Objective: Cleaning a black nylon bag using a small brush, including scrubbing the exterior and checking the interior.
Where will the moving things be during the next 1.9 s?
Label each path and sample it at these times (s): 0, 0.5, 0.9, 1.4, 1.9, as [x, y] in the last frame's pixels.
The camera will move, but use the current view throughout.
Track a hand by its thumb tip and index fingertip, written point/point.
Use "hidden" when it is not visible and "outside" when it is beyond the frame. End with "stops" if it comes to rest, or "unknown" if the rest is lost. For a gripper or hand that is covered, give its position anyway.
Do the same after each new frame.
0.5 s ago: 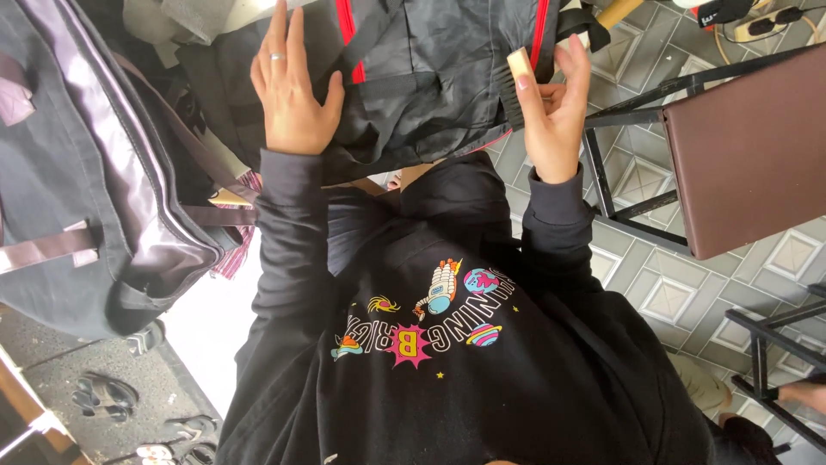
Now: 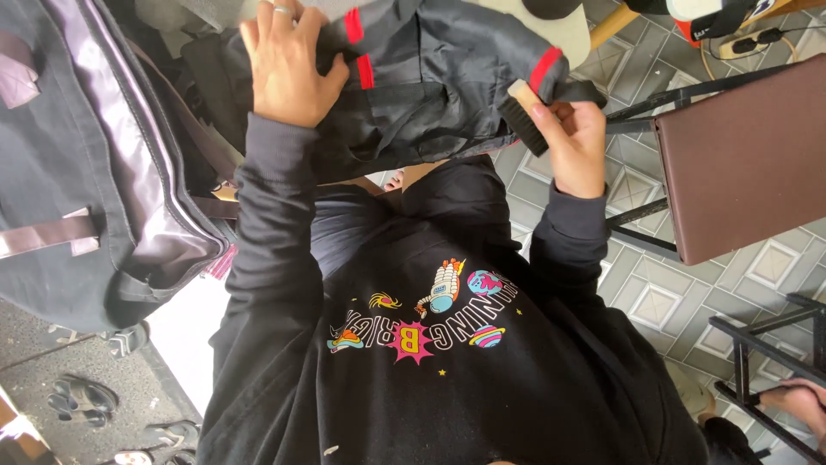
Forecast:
black nylon bag with red zippers: [407, 88] [447, 111] [441, 138] [407, 130] [396, 165]
small wooden brush with black bristles: [527, 115] [569, 151] [541, 162] [508, 176] [479, 187]
left hand: [335, 60]/[318, 38] [326, 108]/[310, 100] [305, 75]/[303, 58] [352, 108]/[317, 100] [335, 147]/[345, 133]
right hand: [536, 104]/[542, 96] [588, 130]/[588, 105] [490, 222]/[509, 211] [390, 238]/[374, 194] [465, 170]/[465, 91]

